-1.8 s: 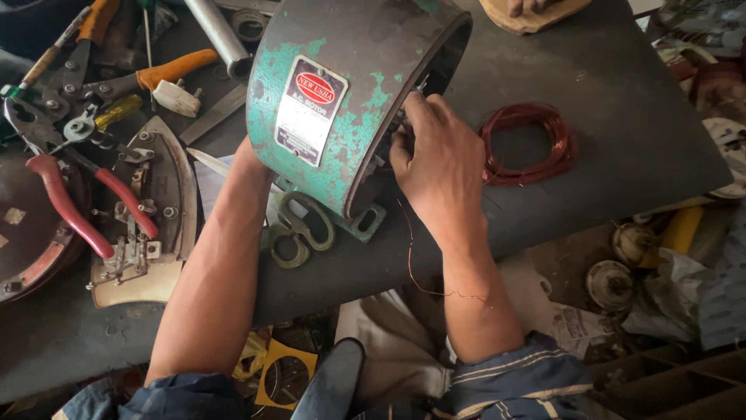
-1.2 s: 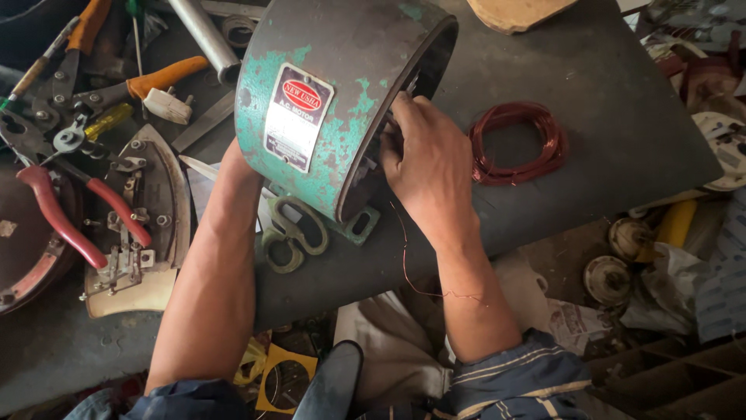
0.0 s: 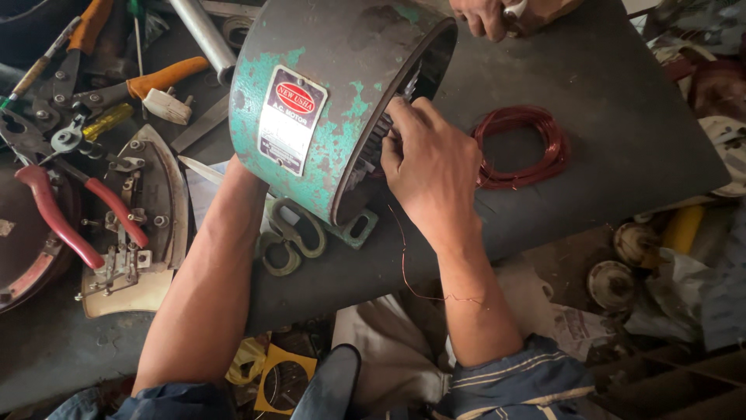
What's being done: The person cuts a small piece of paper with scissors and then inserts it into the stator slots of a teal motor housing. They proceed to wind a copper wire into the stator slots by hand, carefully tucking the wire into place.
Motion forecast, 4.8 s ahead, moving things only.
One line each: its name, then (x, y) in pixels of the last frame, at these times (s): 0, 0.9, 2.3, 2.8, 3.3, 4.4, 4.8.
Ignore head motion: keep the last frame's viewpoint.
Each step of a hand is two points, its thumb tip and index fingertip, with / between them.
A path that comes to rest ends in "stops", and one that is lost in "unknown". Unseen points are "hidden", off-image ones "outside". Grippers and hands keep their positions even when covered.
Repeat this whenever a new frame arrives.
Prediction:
left hand: (275, 84)/(293, 78) (303, 100)/(316, 86) (302, 99)/(315, 83) (299, 98)/(312, 84) (307, 96)/(326, 79) (300, 83)/(318, 76) (297, 83)/(316, 76)
right hand: (389, 134)/(388, 112) (390, 136)/(387, 116) (381, 132)/(390, 108) (396, 140)/(393, 108) (392, 141)/(389, 114) (389, 138)/(390, 126) (393, 148)/(386, 135)

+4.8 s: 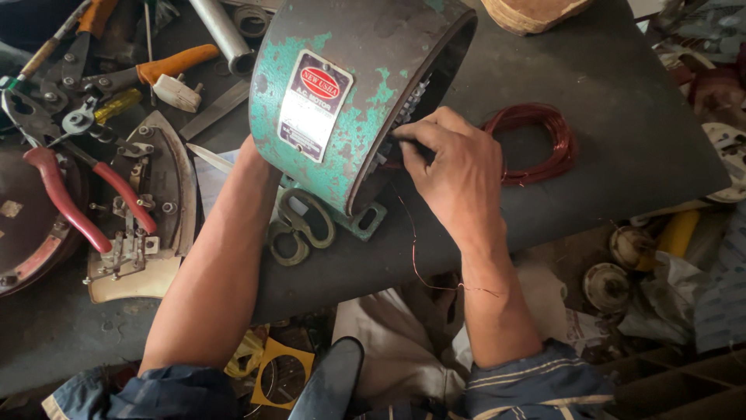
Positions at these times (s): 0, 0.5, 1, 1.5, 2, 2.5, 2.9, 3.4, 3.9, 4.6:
teal motor housing: (353, 93) (351, 96) (354, 98) (362, 94) (372, 93) (373, 88) (370, 94) (362, 84) (355, 73) (355, 73)
copper winding wire with loose end: (414, 238) (417, 238) (415, 237) (415, 241) (417, 242) (418, 244) (417, 243) (425, 249) stops
left hand: (305, 76)/(325, 70) (302, 77)/(321, 71) (307, 81)/(327, 76) (321, 78)/(334, 74) (330, 82)/(339, 81) (335, 83)/(346, 82) (330, 83)/(339, 83) (294, 56)/(301, 30) (315, 215)/(289, 197) (339, 187)/(308, 133)
right hand: (404, 143)/(398, 129) (397, 136)/(399, 125) (404, 140)/(406, 133) (409, 141)/(411, 116) (418, 172)/(400, 153) (415, 171)/(405, 151) (394, 162)/(398, 152) (446, 187)/(439, 173) (451, 175)/(431, 169) (469, 152)/(450, 150)

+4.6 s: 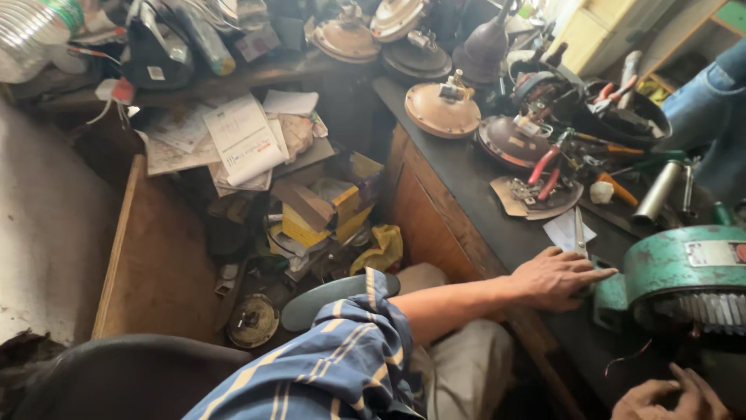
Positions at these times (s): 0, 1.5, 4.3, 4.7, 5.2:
green-handled scissors: (580, 233) hidden (517, 291) outside outside
right hand: (685, 391)/(673, 375) (476, 194)/(467, 194) (521, 330)/(512, 323) outside outside

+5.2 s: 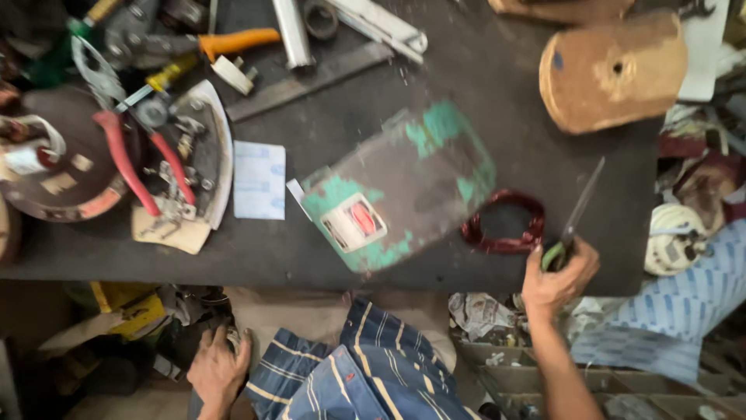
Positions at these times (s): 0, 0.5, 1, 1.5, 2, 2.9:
teal motor housing: (399, 189) (399, 189) (399, 189) (368, 114) (361, 124) (399, 111)
green-handled scissors: (568, 233) (563, 192) (559, 239) stops
left hand: (248, 330)/(229, 322) (244, 318)/(224, 296) (268, 216)/(247, 162) (246, 111)/(299, 76) (241, 127)/(295, 95) (308, 198)/(284, 162)
right hand: (537, 246)/(571, 238) (533, 215)/(569, 199) (493, 236)/(507, 217) (382, 193)/(391, 192) (378, 196)/(385, 194) (351, 275)/(345, 277)

